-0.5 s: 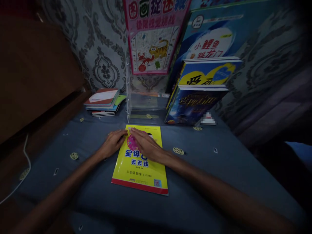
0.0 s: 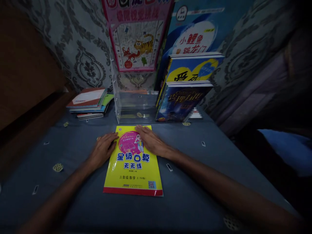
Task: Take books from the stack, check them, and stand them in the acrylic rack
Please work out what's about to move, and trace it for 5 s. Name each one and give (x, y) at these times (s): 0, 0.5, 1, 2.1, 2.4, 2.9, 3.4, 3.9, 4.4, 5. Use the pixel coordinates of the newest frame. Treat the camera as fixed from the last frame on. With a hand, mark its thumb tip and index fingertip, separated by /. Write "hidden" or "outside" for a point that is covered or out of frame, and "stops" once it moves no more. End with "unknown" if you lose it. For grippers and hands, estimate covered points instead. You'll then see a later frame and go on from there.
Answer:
yellow math workbook: (134, 159) (133, 158) (133, 157) (134, 157) (134, 157) (132, 156) (130, 157) (130, 159) (119, 155) (125, 162)
left hand: (116, 142)/(119, 138) (118, 135)/(121, 128) (132, 140)/(134, 132) (147, 202)/(165, 199) (121, 181)/(133, 170) (110, 161)/(119, 150) (109, 160)/(118, 153) (157, 165)/(146, 153) (129, 171)/(127, 170) (135, 164)/(124, 172)
right hand: (140, 139)/(133, 128) (150, 136)/(144, 127) (152, 133)/(145, 124) (147, 141)/(145, 127) (147, 141)/(144, 127) (119, 175)/(113, 163) (139, 205)/(129, 183) outside (156, 145)/(151, 141) (156, 141)/(148, 136)

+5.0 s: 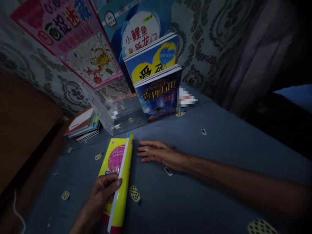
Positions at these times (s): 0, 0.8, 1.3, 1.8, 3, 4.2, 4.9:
yellow math workbook: (115, 179) (118, 174) (121, 177) (126, 165) (124, 167) (122, 169) (121, 170)
left hand: (124, 179)/(119, 189) (122, 184)/(122, 182) (112, 177)/(116, 169) (115, 167)/(115, 156) (114, 153)/(114, 144) (110, 153)/(112, 149) (110, 153)/(113, 149)
right hand: (142, 148)/(138, 143) (140, 147)/(133, 144) (132, 151)/(132, 147) (137, 135)/(134, 127) (135, 188)/(130, 160) (147, 204)/(142, 197) (144, 213)/(142, 207)

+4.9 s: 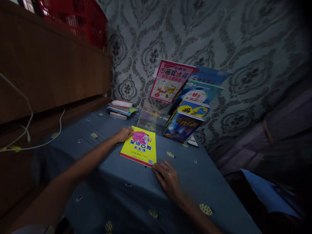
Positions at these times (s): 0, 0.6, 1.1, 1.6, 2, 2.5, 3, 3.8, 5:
left hand: (133, 134)/(134, 133) (133, 134)/(134, 133) (136, 144)/(134, 130) (136, 141)/(134, 130) (135, 139)/(134, 130) stops
right hand: (154, 168)/(149, 169) (152, 159)/(148, 161) (137, 151)/(134, 144) (144, 151)/(141, 144) (149, 144)/(145, 142) (151, 142)/(148, 140) (152, 142)/(147, 140) (153, 141)/(149, 139) (154, 141)/(149, 139)

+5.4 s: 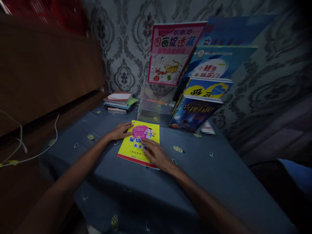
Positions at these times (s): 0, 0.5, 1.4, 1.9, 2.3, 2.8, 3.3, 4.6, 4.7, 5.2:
left hand: (133, 133)/(134, 125) (134, 133)/(134, 125) (134, 133)/(134, 125) (134, 131)/(133, 125) (134, 131)/(134, 125) (134, 132)/(133, 125) (133, 132)/(133, 125) (158, 166)/(166, 155) (158, 166)/(166, 155) (158, 168)/(163, 168)
right hand: (142, 148)/(138, 141) (145, 131)/(146, 125) (143, 162)/(144, 143) (142, 166)/(144, 143) (142, 167)/(144, 143) (142, 166)/(144, 144) (145, 139)/(148, 130) (154, 131)/(155, 125) (154, 131)/(155, 125) (156, 148)/(152, 137)

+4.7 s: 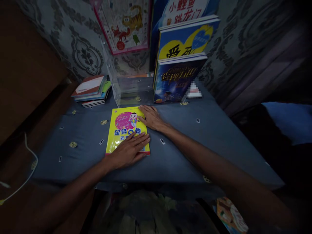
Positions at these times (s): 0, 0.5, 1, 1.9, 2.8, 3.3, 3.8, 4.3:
yellow math workbook: (128, 130) (127, 131) (128, 135) (126, 126) (121, 95) (135, 138) stops
left hand: (146, 155)/(152, 140) (146, 157)/(152, 154) (117, 127)/(115, 119) (109, 113)/(117, 105) (94, 98)/(101, 89) (117, 134)/(121, 132) (118, 139)/(122, 137) (118, 139)/(122, 137)
right hand: (138, 116)/(138, 109) (142, 135)/(137, 124) (143, 157)/(140, 132) (146, 133)/(148, 112) (147, 108)/(141, 109) (154, 126)/(146, 123) (135, 133)/(133, 119) (138, 136)/(138, 121)

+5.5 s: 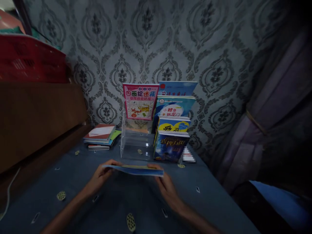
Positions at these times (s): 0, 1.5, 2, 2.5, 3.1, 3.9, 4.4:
yellow math workbook: (134, 170) (139, 88) (139, 92) (140, 99) stops
left hand: (116, 167)/(121, 166) (125, 92)/(125, 89) (126, 96)/(126, 93) (131, 98)/(130, 95) stops
right hand: (153, 173)/(147, 168) (153, 90)/(149, 85) (153, 86)/(153, 77) (154, 81)/(152, 79) (156, 80)/(153, 83) (157, 79)/(155, 84) (158, 77)/(154, 79)

